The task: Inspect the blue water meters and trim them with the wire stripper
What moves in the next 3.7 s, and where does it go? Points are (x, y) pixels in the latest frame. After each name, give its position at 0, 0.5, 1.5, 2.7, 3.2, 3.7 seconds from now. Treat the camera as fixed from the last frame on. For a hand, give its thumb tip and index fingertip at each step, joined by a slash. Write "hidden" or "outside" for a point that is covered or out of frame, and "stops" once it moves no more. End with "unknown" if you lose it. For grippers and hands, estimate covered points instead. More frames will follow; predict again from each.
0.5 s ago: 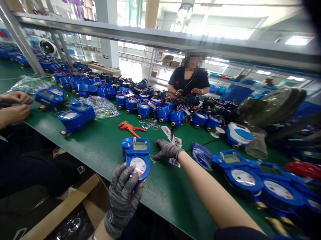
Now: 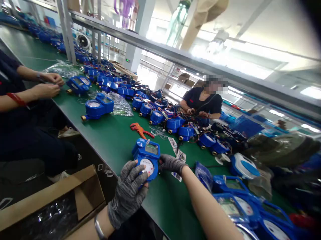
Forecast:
blue water meter: (147, 160) (141, 162) (143, 159) stops
orange-red wire stripper: (140, 130) (140, 130) (140, 130) (176, 143) (175, 159) (163, 163)
left hand: (143, 182)/(149, 175) (142, 187)/(146, 176) (144, 182)/(148, 172) (148, 182)/(152, 175) (149, 184)/(152, 176) (152, 179)/(151, 172)

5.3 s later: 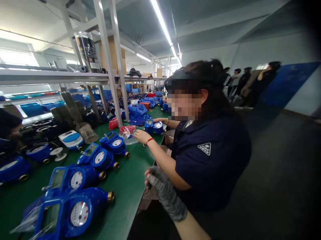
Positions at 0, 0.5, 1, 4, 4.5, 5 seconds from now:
right hand: (143, 182)/(140, 179) outside/(104, 238) (78, 212)/(81, 204) unknown

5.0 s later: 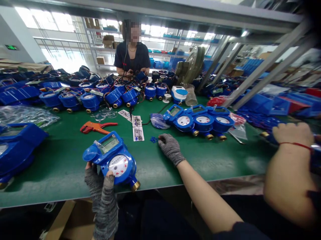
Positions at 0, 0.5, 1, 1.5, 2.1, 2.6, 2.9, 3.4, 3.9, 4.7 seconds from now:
blue water meter: (116, 154) (119, 154) (117, 155) (109, 158) (88, 158) (90, 158) (92, 158) (90, 158) (90, 158) (95, 156)
right hand: (161, 140)/(160, 138) (164, 143)/(163, 144) (165, 142)/(164, 143) (148, 139)/(148, 140) (107, 174)/(103, 166) (107, 166)/(105, 165) (108, 165)/(105, 162) (109, 168)/(105, 164) (111, 177)/(108, 164) (113, 177)/(106, 167)

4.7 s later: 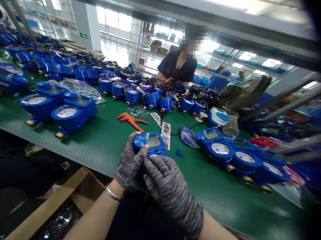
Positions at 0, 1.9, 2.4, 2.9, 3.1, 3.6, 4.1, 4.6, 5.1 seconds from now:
blue water meter: (151, 149) hidden hidden (162, 159) (163, 159) (160, 160) (159, 158) stops
right hand: (147, 173)/(144, 160) (191, 165)/(194, 165) (188, 166)/(192, 164) (193, 167)/(190, 166) (192, 171)/(188, 169) (192, 170)/(190, 168) (174, 154)/(173, 153) (173, 159)/(169, 155) (169, 150)/(168, 156)

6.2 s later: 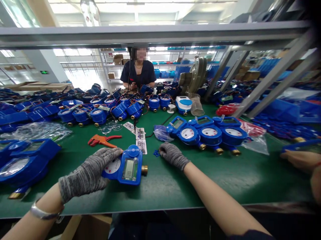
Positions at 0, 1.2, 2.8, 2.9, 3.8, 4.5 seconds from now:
blue water meter: (123, 167) (134, 157) (99, 168) (99, 169) (75, 177) (84, 172)
clear round dial cover: hidden hidden hidden hidden (74, 188) (86, 182)
left hand: (110, 173)/(120, 152) (124, 154)/(133, 142) (110, 186)/(82, 176) (108, 186)/(82, 175) (71, 188)/(75, 180) (82, 197)/(86, 184)
right hand: (162, 151)/(161, 152) (154, 163)/(146, 158) (113, 130)/(117, 127) (117, 130)/(119, 129) (81, 204)/(67, 187) (91, 191)/(90, 175)

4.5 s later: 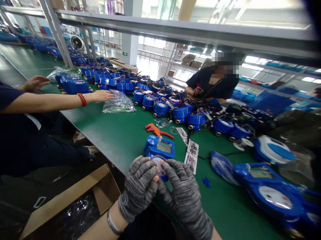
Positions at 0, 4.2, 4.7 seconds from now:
blue water meter: hidden (278, 201) (258, 202)
right hand: (160, 177)/(163, 162) (181, 141)/(188, 132) (280, 212)/(272, 202)

